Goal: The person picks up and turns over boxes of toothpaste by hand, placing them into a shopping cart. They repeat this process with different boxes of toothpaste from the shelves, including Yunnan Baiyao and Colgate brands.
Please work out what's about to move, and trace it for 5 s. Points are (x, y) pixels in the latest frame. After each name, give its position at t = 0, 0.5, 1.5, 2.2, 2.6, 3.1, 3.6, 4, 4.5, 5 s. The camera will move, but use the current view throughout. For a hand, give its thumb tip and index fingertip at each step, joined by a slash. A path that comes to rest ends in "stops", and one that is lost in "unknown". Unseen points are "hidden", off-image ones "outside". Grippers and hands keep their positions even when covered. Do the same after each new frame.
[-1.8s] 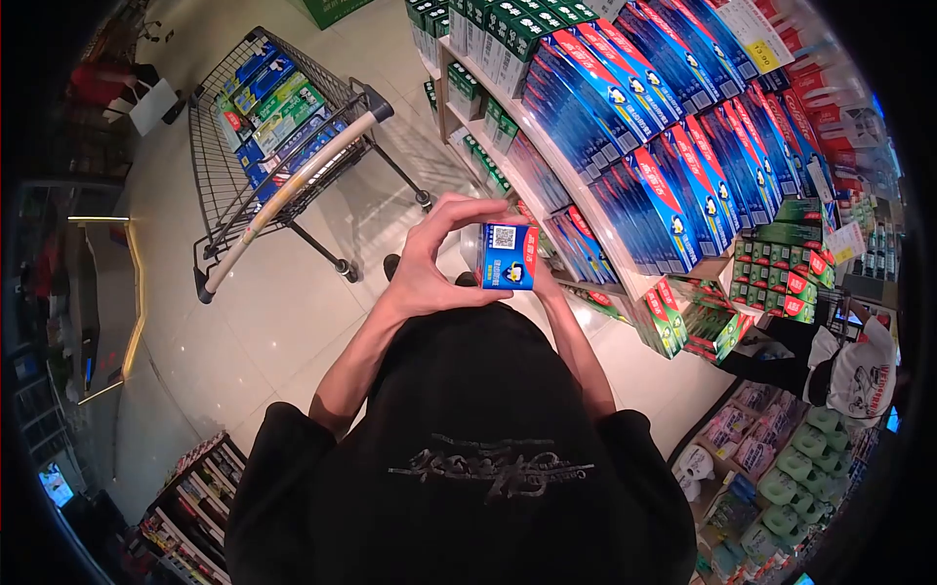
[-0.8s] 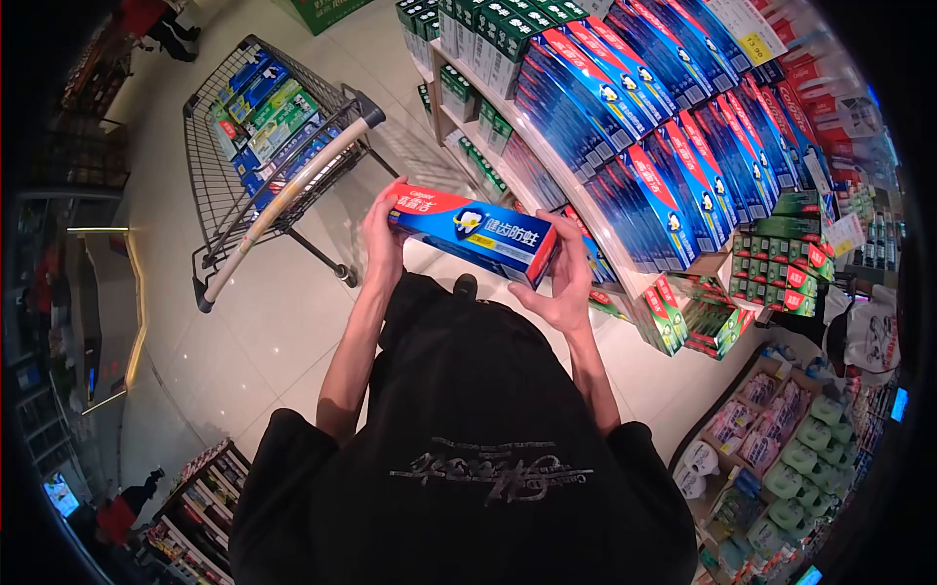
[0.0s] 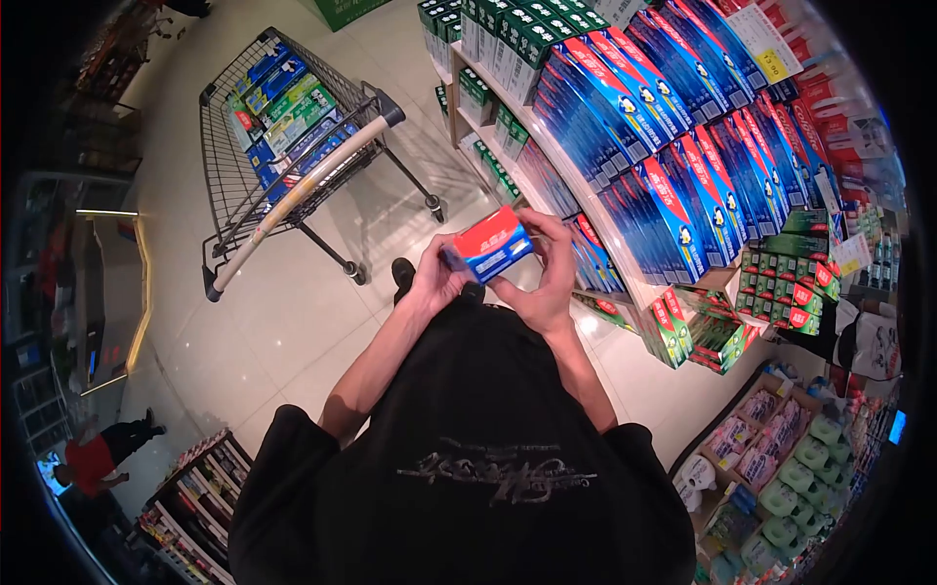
blue and red Colgate toothpaste box: (489, 247) (490, 216) (210, 114) (223, 116) (214, 107) (220, 109) (210, 124) stops
wire shopping cart: (290, 151) (290, 151) (248, 114) (255, 115) (250, 114) (248, 107) (242, 93) (232, 129) (236, 145) (218, 135)
left hand: (453, 235)/(477, 231) (462, 281)/(453, 257) (230, 124)/(212, 129) (238, 128)/(228, 127) (232, 116)/(221, 117) (236, 115)/(228, 120) (243, 109)/(237, 98) (294, 213)/(267, 175) (280, 202)/(261, 211) (291, 169)/(278, 170)
right hand: (484, 274)/(521, 214) (485, 229)/(510, 195) (368, 87)/(387, 65) (364, 84)/(385, 76) (363, 86)/(383, 78) (361, 86)/(385, 82) (370, 91)/(380, 78) (426, 220)/(434, 210) (500, 358)/(505, 363) (467, 332)/(475, 338)

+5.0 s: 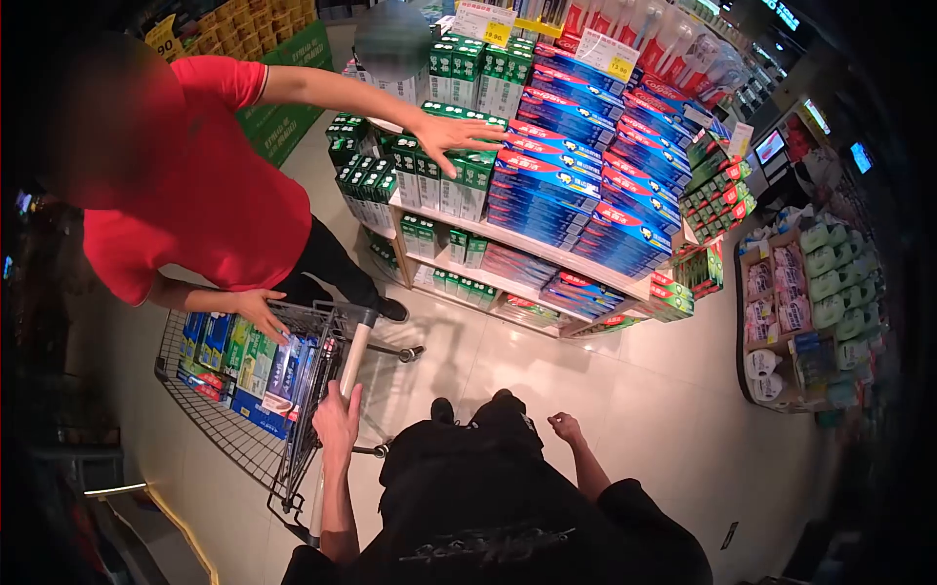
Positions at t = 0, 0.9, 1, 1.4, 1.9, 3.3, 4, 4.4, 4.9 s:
wire shopping cart: (261, 388) (254, 381) (250, 379) (249, 376) (249, 380) (249, 378) (248, 382) stops
left hand: (358, 385)/(340, 393) (347, 390)/(332, 403) (347, 390)/(332, 402) (349, 390)/(333, 403) (349, 390)/(333, 403) (347, 397)/(333, 401) stops
right hand: (547, 417)/(553, 418) (546, 426)/(553, 429) (546, 425)/(553, 428) (546, 424)/(552, 427) (545, 424)/(550, 428) (540, 395)/(547, 395) (576, 169)/(599, 123) (501, 363)/(504, 346) (534, 424)/(540, 427)

